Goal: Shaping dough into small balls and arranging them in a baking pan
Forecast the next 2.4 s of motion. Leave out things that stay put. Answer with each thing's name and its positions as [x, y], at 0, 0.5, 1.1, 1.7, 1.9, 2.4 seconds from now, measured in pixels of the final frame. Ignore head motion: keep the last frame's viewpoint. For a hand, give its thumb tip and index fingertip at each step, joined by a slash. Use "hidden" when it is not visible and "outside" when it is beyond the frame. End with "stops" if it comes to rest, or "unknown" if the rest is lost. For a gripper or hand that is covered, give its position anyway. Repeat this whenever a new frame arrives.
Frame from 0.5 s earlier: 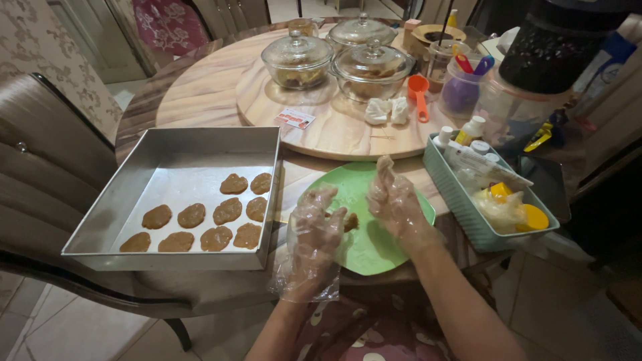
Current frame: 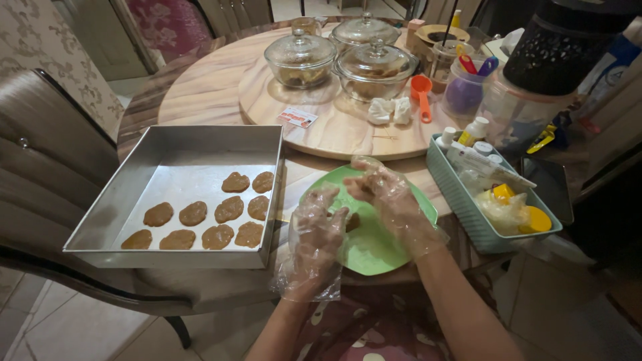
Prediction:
left hand: [353, 207]/[341, 192] [355, 213]/[341, 193] [357, 213]/[342, 188] [352, 218]/[337, 188] [349, 220]/[338, 189] [353, 196]/[355, 192]
right hand: [363, 178]/[356, 171] [399, 154]/[391, 189] [373, 177]/[361, 175] [365, 187]/[357, 188] [354, 189]/[348, 185] [355, 192]/[358, 181]

